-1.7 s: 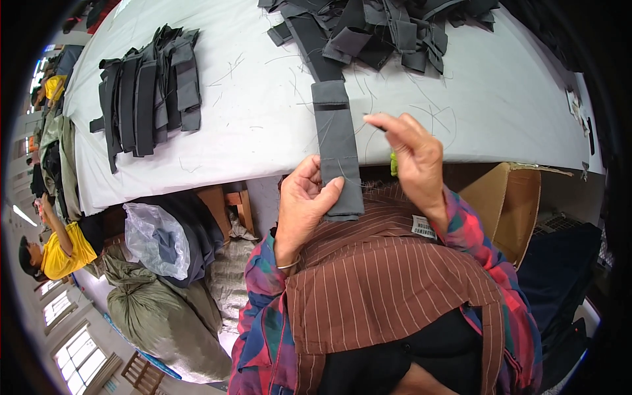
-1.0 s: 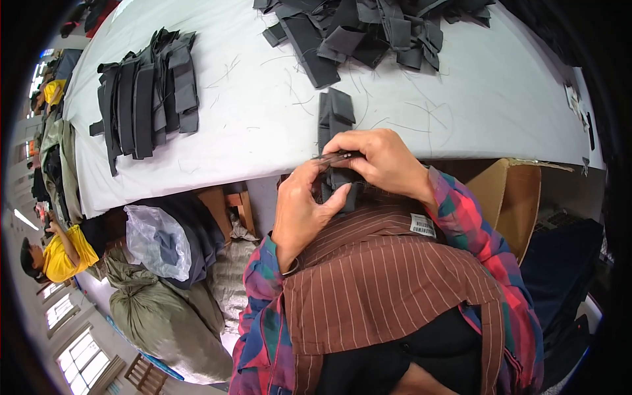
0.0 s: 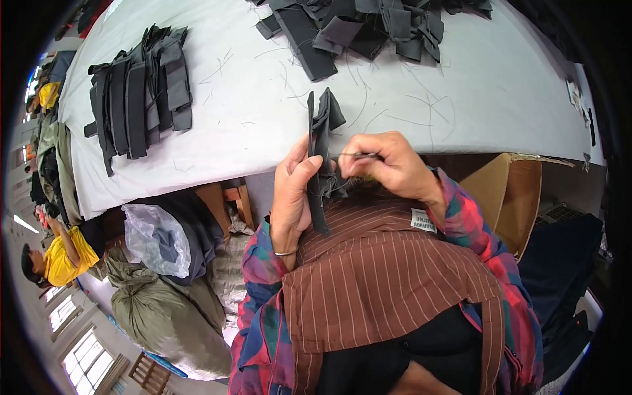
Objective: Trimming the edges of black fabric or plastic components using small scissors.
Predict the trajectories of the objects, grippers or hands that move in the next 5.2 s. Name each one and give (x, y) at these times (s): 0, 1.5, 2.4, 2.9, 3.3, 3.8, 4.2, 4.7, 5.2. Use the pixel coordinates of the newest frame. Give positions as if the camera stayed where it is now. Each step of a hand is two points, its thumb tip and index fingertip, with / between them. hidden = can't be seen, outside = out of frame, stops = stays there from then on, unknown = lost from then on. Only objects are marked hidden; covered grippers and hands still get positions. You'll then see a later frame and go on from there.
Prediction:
dark gray fabric strap: (322, 158) (317, 159) (318, 162) (316, 163) (316, 164) (329, 151) (320, 135) (327, 119) (327, 119)
thread snips with green ribbon: (363, 156) (351, 183) (354, 170) (356, 174) (357, 172) (361, 163) (366, 132) (369, 140) (409, 103)
left hand: (320, 157)/(324, 131) (324, 167)/(296, 127) (319, 167)/(299, 129) (314, 167)/(298, 130) (318, 168)/(298, 130) (332, 165)/(311, 129) (334, 162)/(308, 135) (335, 141)/(327, 109) (335, 148)/(330, 106)
right hand: (353, 167)/(352, 172) (347, 186)/(353, 175) (357, 176)/(354, 161) (358, 181)/(359, 167) (357, 178)/(360, 165) (342, 169)/(351, 167) (350, 137)/(354, 150) (358, 143)/(368, 140) (408, 104)/(407, 95)

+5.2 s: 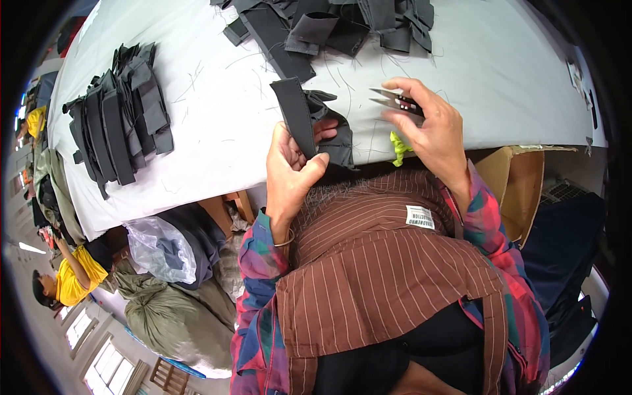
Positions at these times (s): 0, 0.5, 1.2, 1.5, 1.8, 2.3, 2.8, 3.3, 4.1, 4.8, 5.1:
thread snips with green ribbon: (399, 102) (353, 148) (363, 146) (363, 138) (364, 144) (362, 147) (361, 146) (354, 146) (354, 146) (352, 143) (352, 160)
left hand: (321, 158)/(312, 111) (324, 160)/(317, 119) stops
right hand: (398, 103)/(396, 93) (372, 146)/(355, 136) (369, 148)/(368, 139) (367, 141)/(368, 134) (362, 147)/(358, 135) (366, 148)/(356, 139) (364, 146)/(363, 141) (357, 146)/(358, 140) (352, 150)/(352, 141) (357, 148)/(359, 139) (365, 155)/(351, 144)

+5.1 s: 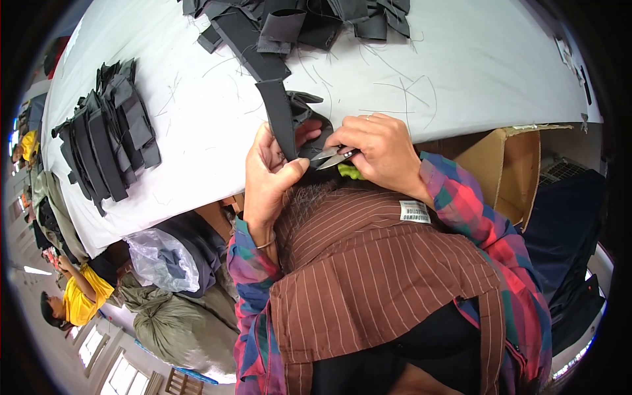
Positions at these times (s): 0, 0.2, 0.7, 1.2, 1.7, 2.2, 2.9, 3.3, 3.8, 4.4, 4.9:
dark gray fabric strap: (291, 130) (291, 129) (288, 132) (281, 150) (271, 156) (268, 175) (292, 198) (289, 201) (270, 184) (194, 218) (64, 148)
thread snips with green ribbon: (336, 155) (338, 146) (336, 161) (351, 162) (366, 149) (354, 175) (298, 124) (337, 78) (352, 177) (343, 107) (331, 138)
left hand: (304, 163)/(299, 117) (303, 160)/(299, 118) (299, 162)/(296, 117) (272, 157)/(270, 134) (269, 172)/(259, 140) (262, 195)/(255, 146) (270, 180)/(296, 162) (272, 198)/(276, 161) (270, 190)/(241, 162) (184, 215)/(177, 195) (67, 145)/(58, 151)
right hand: (348, 148)/(332, 139) (352, 138)/(341, 136) (339, 155)/(319, 146) (328, 170)/(337, 160) (352, 155)/(351, 153) (322, 187)/(314, 155) (271, 138)/(266, 128) (296, 121)/(283, 111) (320, 198)/(308, 169) (349, 109)/(321, 96) (309, 144)/(299, 149)

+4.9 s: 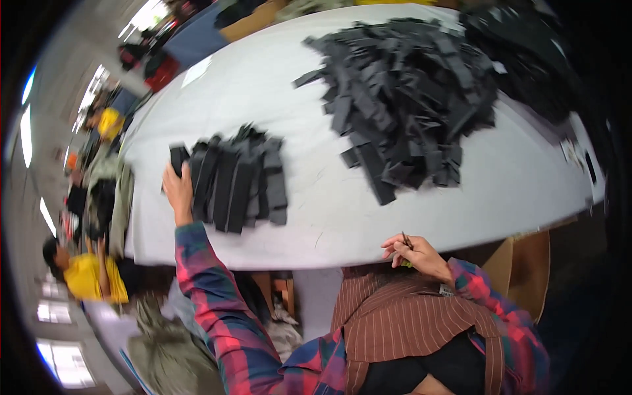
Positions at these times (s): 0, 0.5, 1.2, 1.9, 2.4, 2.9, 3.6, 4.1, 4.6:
thread snips with green ribbon: (407, 243) (437, 228) (461, 223) (445, 207) (453, 216) (417, 148) (387, 151) (393, 220) (385, 236)
dark gray fabric strap: hidden hidden (388, 100) (391, 117) (367, 133) (367, 148) (364, 173) (334, 250) (376, 265)
left hand: (185, 164)/(170, 161) (362, 114)/(366, 122) (385, 94)/(382, 95) (390, 123)/(375, 99) (365, 129)/(343, 115) (367, 140)/(342, 128) (364, 159)/(339, 142) (312, 222)/(313, 190) (355, 230)/(364, 201)
right hand: (394, 244)/(384, 248) (429, 223)/(418, 225) (453, 219)/(445, 219) (437, 208)/(428, 212) (444, 218)/(437, 218) (418, 154)/(418, 139) (392, 153)/(392, 149) (389, 229)/(385, 215) (382, 243)/(379, 230)

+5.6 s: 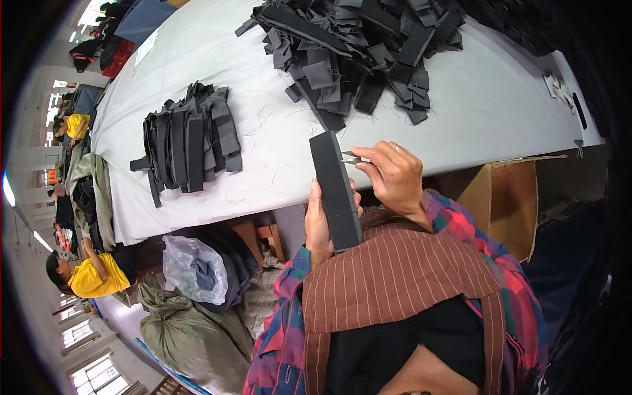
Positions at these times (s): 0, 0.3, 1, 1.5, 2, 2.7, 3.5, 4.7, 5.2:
thread snips with green ribbon: (358, 158) (364, 154) (376, 144) (368, 124) (365, 183) (386, 164) (377, 180) (365, 195) (349, 201)
dark gray fabric strap: (336, 192) (342, 192) (352, 194) (354, 169) (338, 164) (339, 167) (337, 165) (333, 165) (327, 159)
left hand: (308, 179)/(349, 181) (316, 180)/(354, 184) (331, 181)/(356, 179) (359, 202)/(362, 189) (348, 191)/(352, 179) (335, 191)/(349, 181) (332, 189)/(344, 179) (355, 203)/(353, 187) (349, 196)/(346, 183)
right hand: (360, 165)/(356, 152) (367, 153)/(366, 143) (370, 150)/(365, 133) (356, 131)/(350, 113) (370, 187)/(367, 177) (387, 165)/(386, 156) (376, 184)/(375, 171) (363, 206)/(348, 183) (356, 200)/(351, 190)

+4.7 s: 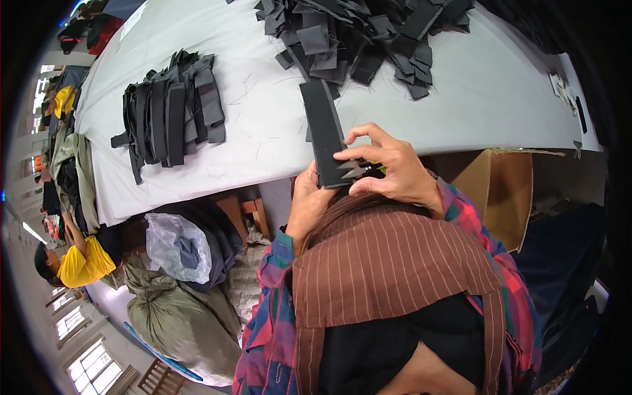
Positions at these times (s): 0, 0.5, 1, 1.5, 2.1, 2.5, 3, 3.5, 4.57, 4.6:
thread snips with green ribbon: (359, 170) (341, 175) (363, 157) (368, 106) (357, 182) (366, 166) (360, 149) (375, 143) (347, 155) (347, 156)
dark gray fabric strap: (325, 135) (318, 129) (330, 153) (342, 152) (342, 159) (334, 159) (335, 163) (337, 164) (334, 156) (335, 156)
left hand: (347, 178)/(346, 160) (341, 169)/(338, 156) (344, 179)/(346, 158) (336, 182)/(341, 166) (336, 167)/(339, 143) (334, 158)/(332, 146) (336, 165)/(323, 151) (338, 167)/(326, 156) (337, 171)/(327, 165) (337, 171)/(327, 165)
right hand: (356, 182)/(341, 155) (349, 174)/(344, 163) (362, 155)/(345, 146) (347, 123)/(351, 126) (359, 174)/(349, 168) (359, 178)/(353, 162) (363, 155)/(363, 143) (369, 151)/(367, 142) (352, 160)/(357, 151) (353, 160)/(357, 151)

